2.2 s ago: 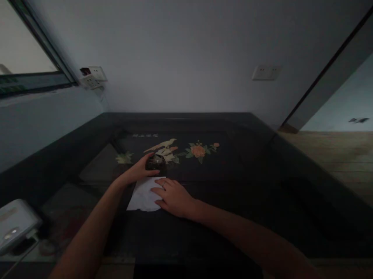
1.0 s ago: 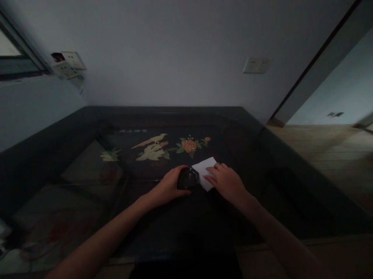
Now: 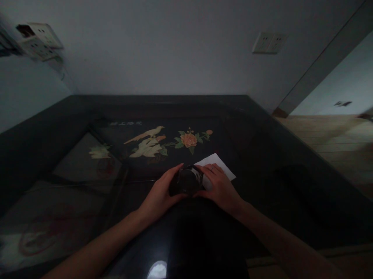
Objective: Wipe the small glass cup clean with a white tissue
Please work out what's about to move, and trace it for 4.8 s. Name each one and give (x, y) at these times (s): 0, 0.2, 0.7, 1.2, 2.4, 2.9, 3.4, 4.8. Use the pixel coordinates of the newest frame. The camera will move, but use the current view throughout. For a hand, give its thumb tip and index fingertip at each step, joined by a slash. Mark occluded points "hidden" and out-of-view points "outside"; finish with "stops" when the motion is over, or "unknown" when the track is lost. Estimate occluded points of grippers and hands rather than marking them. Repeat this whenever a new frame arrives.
small clear glass cup: (190, 181) (190, 179) (188, 179) (179, 170) (182, 173) (179, 169) (175, 168) (184, 172)
white tissue: (214, 170) (214, 170) (214, 170) (214, 173) (207, 167) (215, 159) (206, 170) (194, 196)
left hand: (187, 194)/(185, 166) (192, 200)/(182, 160) (173, 174)/(188, 165) (166, 166)/(178, 159) (169, 169)/(181, 160) (169, 168)/(179, 160) (170, 168)/(173, 160) (180, 177)/(181, 165)
right hand: (191, 193)/(193, 168) (194, 189)/(197, 162) (194, 198)/(197, 158) (222, 188)/(210, 169) (221, 173)/(208, 163) (217, 163)/(216, 162) (210, 174)/(206, 173) (194, 193)/(185, 182)

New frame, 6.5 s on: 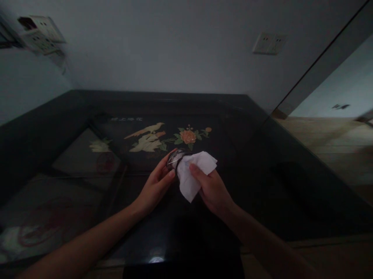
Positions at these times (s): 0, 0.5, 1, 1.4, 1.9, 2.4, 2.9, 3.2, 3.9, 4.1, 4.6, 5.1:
small clear glass cup: (178, 164) (180, 164) (182, 164) (177, 159) (168, 153) (168, 153) (169, 153) (171, 153) (172, 152) (172, 153) (167, 149) (168, 153)
white tissue: (195, 174) (195, 176) (176, 186) (171, 181) (170, 169) (170, 168) (166, 164) (172, 170) (179, 169) (177, 171) (175, 167) (166, 167)
left hand: (176, 169)/(177, 151) (177, 171)/(176, 152) (172, 163)/(178, 152) (168, 158)/(172, 148) (158, 154)/(165, 145) (155, 154)/(161, 143) (158, 155)/(160, 143) (160, 156)/(164, 144) (161, 155)/(165, 142) (161, 154)/(165, 142) (156, 153)/(159, 140) (159, 155)/(161, 142)
right hand: (189, 164)/(183, 161) (188, 170)/(184, 165) (179, 183)/(173, 183) (171, 178)/(172, 178) (168, 163)/(158, 167) (163, 164)/(152, 163) (159, 178)/(153, 173) (165, 181)/(162, 174) (171, 173)/(168, 160) (168, 174)/(167, 165) (168, 170)/(162, 161) (161, 174)/(159, 177)

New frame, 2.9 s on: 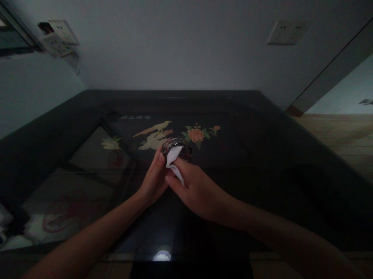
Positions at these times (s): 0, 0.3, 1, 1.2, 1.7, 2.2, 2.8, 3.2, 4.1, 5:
white tissue: (175, 163) (181, 169) (188, 168) (185, 170) (183, 167) (174, 166) (180, 166) (185, 171) (186, 164) (174, 164)
right hand: (167, 177)/(162, 172) (173, 180)/(170, 173) (179, 172)/(176, 159) (176, 173)/(175, 164) (176, 169)/(170, 160) (170, 173)/(167, 176) (174, 166)/(166, 165) (178, 173)/(176, 160) (177, 161)/(174, 163) (167, 175)/(158, 167)

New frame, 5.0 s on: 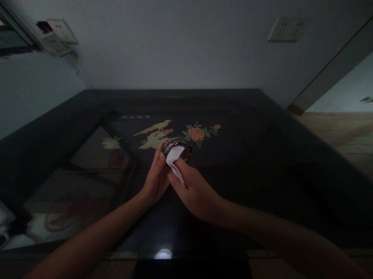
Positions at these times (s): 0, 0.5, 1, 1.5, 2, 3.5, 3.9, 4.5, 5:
white tissue: (175, 163) (188, 169) (181, 169) (186, 166) (178, 169) (184, 162) (179, 165) (185, 170) (177, 166)
left hand: (165, 152)/(169, 141) (170, 153)/(174, 142) (171, 152)/(175, 143) (167, 153)/(173, 143) (169, 152)/(173, 142) (166, 152)/(171, 142) (163, 153)/(168, 141) (174, 154)/(179, 146) (171, 152)/(175, 143)
right hand: (169, 173)/(159, 166) (180, 174)/(177, 159) (175, 176)/(171, 174) (179, 162)/(172, 153) (179, 170)/(172, 170) (178, 159)/(169, 159) (173, 165)/(163, 161) (186, 173)/(181, 169) (173, 174)/(171, 173)

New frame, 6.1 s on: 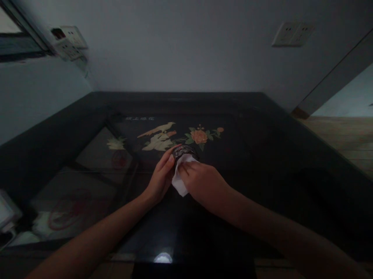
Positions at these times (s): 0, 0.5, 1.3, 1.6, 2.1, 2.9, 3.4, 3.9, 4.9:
white tissue: (184, 173) (190, 176) (182, 168) (182, 170) (181, 169) (179, 169) (181, 169) (190, 166) (184, 164)
right hand: (185, 176)/(180, 171) (185, 179)/(183, 173) (174, 172)/(170, 171) (179, 177)/(174, 170) (176, 174)/(174, 176) (179, 173)/(173, 172) (180, 173)/(177, 176) (187, 159)/(183, 154) (178, 170)/(174, 174)

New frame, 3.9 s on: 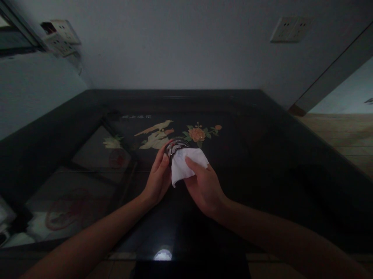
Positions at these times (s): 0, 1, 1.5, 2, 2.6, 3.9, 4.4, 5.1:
white tissue: (188, 164) (181, 162) (182, 166) (179, 167) (194, 150) (182, 164) (180, 160) (177, 174)
left hand: (169, 153)/(172, 142) (171, 152)/(174, 142) (168, 151)/(172, 140) (169, 147)/(176, 144) (177, 160)/(173, 138) (168, 147)/(182, 145) (166, 149)/(176, 145) (165, 149)/(178, 148)
right hand: (184, 157)/(181, 152) (176, 168)/(172, 172) (177, 164)/(173, 171) (178, 170)/(173, 165) (178, 159)/(180, 158) (167, 168)/(168, 169) (165, 170)/(166, 168) (175, 177)/(176, 176)

